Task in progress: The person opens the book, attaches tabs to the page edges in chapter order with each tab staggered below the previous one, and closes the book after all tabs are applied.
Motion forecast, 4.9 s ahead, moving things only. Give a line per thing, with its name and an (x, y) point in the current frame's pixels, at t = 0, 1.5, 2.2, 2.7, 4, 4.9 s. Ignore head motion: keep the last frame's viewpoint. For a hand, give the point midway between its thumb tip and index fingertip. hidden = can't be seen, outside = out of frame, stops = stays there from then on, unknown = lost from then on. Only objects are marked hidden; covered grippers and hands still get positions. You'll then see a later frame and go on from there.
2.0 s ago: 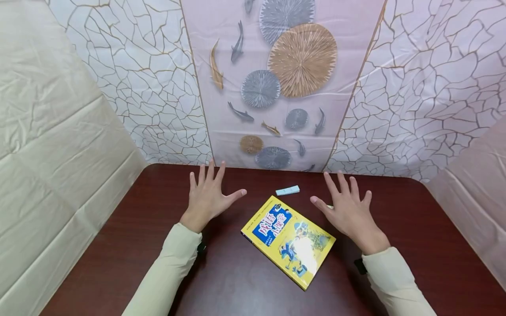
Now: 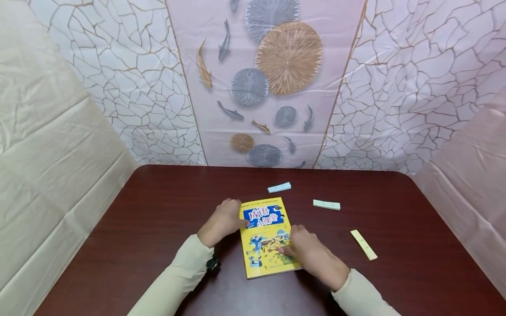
green sticky tab pad: (327, 205) (325, 203) (321, 218) (314, 222) stops
blue sticky tab pad: (279, 187) (279, 187) (279, 187) (279, 187) (278, 188) (302, 198)
right hand: (290, 240) (322, 204) (319, 218) (312, 223) (284, 189) (307, 198)

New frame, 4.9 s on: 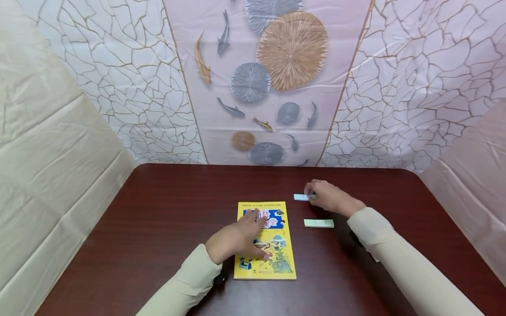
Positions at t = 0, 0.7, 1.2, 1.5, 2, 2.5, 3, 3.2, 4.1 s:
yellow sticky tab pad: (367, 243) (367, 243) (367, 243) (367, 243) (369, 243) (357, 247) (332, 249) (327, 250) (324, 251)
right hand: (311, 197) (317, 201) (331, 201) (353, 212) (371, 245) (361, 248) (334, 251) (329, 251) (327, 253)

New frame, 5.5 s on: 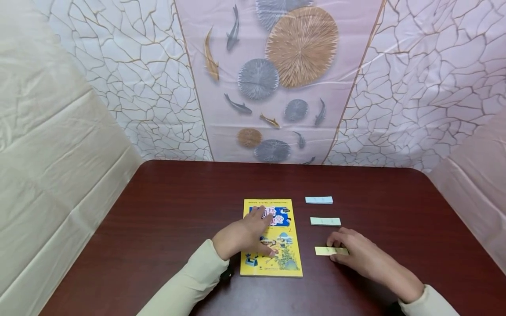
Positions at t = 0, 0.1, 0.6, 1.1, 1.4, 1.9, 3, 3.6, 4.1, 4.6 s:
left hand: (279, 233) (279, 232) (278, 233) (274, 252) (275, 255) (275, 256) (277, 253) (277, 253) (275, 248) (272, 219)
right hand: (332, 252) (330, 248) (309, 225) (288, 211) (286, 211) (284, 210) (284, 210) (284, 210) (288, 197) (284, 202)

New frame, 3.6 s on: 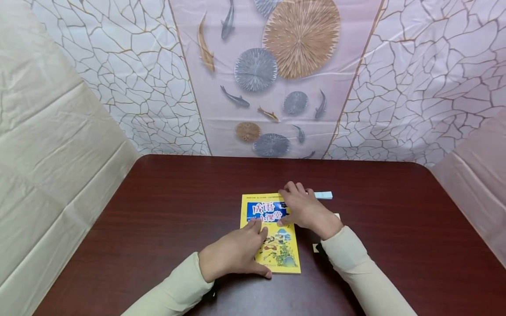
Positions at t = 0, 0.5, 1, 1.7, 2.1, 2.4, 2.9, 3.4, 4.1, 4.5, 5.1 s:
yellow paperback book: (268, 232) (269, 230) (267, 230) (251, 231) (242, 231) stops
left hand: (276, 250) (273, 245) (270, 216) (235, 196) (207, 211) (206, 218) (229, 215) (240, 225) (242, 226) (249, 223) (250, 221)
right hand: (283, 206) (287, 193) (282, 198) (242, 227) (241, 246) (243, 247) (247, 244) (252, 242) (270, 221) (298, 196) (285, 201)

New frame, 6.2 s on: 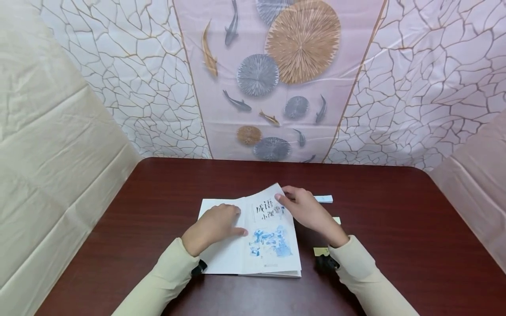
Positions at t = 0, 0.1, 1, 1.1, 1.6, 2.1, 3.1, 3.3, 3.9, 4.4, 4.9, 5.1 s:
left hand: (247, 226) (247, 221) (213, 212) (210, 214) (208, 219) (228, 213) (242, 227) stops
right hand: (280, 195) (277, 192) (240, 240) (241, 243) (250, 246) (250, 245) (268, 229) (279, 216) (277, 208) (277, 210) (278, 196) (279, 180)

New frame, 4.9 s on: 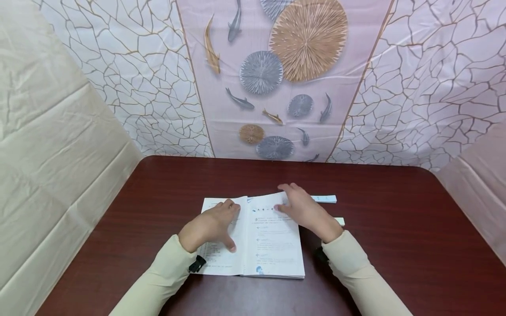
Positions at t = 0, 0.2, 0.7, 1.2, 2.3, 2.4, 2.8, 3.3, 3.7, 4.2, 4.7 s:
left hand: (243, 229) (244, 228) (240, 202) (225, 194) (212, 214) (214, 208) (237, 217) (244, 227) stops
right hand: (281, 196) (282, 179) (260, 209) (246, 232) (249, 245) (250, 243) (253, 238) (254, 237) (265, 222) (279, 207) (279, 210)

